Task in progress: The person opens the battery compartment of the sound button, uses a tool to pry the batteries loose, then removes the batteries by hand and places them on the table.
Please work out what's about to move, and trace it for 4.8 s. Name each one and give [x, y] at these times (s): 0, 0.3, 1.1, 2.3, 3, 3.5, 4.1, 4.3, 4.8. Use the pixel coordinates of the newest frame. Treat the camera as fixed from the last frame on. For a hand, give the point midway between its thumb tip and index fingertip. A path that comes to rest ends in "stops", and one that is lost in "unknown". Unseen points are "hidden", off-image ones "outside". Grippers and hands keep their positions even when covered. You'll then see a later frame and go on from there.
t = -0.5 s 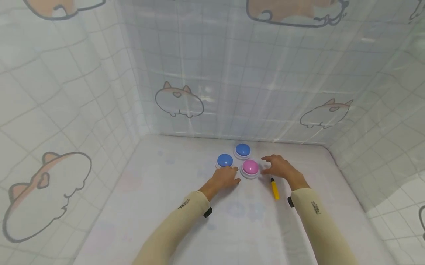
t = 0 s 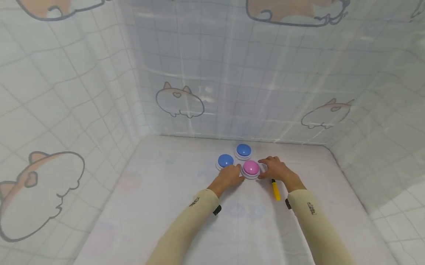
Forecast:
pink sound button with white base: [250, 169] [250, 169] [249, 168] [236, 174] [235, 177] stops
left hand: [236, 175] [237, 174] [238, 172] [224, 179] stops
right hand: [253, 171] [251, 173] [247, 171] [235, 175] [237, 181] [237, 182] [235, 180] [234, 177] [232, 175]

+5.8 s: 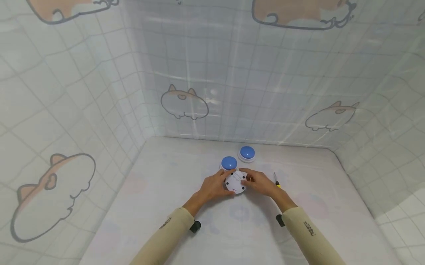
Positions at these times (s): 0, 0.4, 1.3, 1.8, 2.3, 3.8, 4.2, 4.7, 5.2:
right hand: [235, 177] [233, 181] [233, 182] stops

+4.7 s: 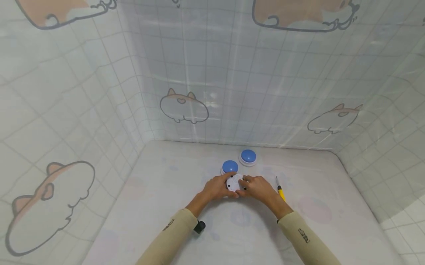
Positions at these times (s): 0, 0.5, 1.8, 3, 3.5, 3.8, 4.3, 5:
white battery cover: hidden [237, 186] [237, 187] [237, 189] [237, 189] [237, 189] [239, 189] [260, 182]
right hand: [232, 189] [234, 190] [234, 192] [234, 195] [232, 194] [231, 194] [233, 193] [256, 185]

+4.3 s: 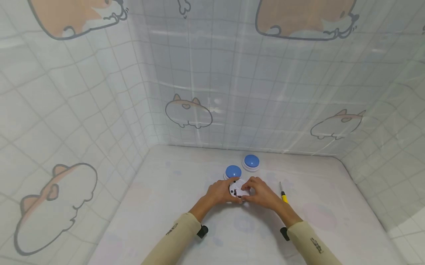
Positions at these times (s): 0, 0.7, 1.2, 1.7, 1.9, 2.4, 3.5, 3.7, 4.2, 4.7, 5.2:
white battery cover: [242, 193] [263, 186] [283, 185] [290, 187] stops
right hand: [237, 197] [259, 189] [280, 189] [288, 190] [289, 189] [289, 189] [286, 192] [285, 196] [284, 209] [284, 210] [284, 201]

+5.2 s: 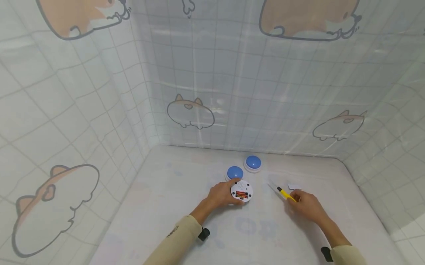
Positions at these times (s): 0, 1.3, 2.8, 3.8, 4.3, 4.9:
yellow-handled screwdriver: [284, 193] [268, 190] [261, 190] [264, 189] stops
right hand: [285, 202] [268, 191] [255, 191] [260, 189] [262, 189] [265, 188]

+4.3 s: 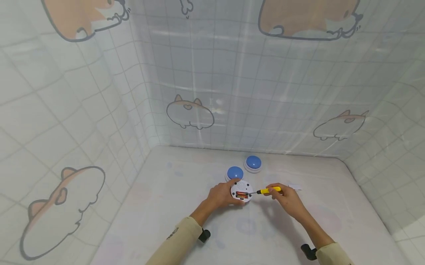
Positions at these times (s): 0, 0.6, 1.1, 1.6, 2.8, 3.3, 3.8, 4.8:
right hand: [262, 190] [266, 189] [266, 189] [266, 189] [257, 193] [253, 193] [261, 190] [253, 195]

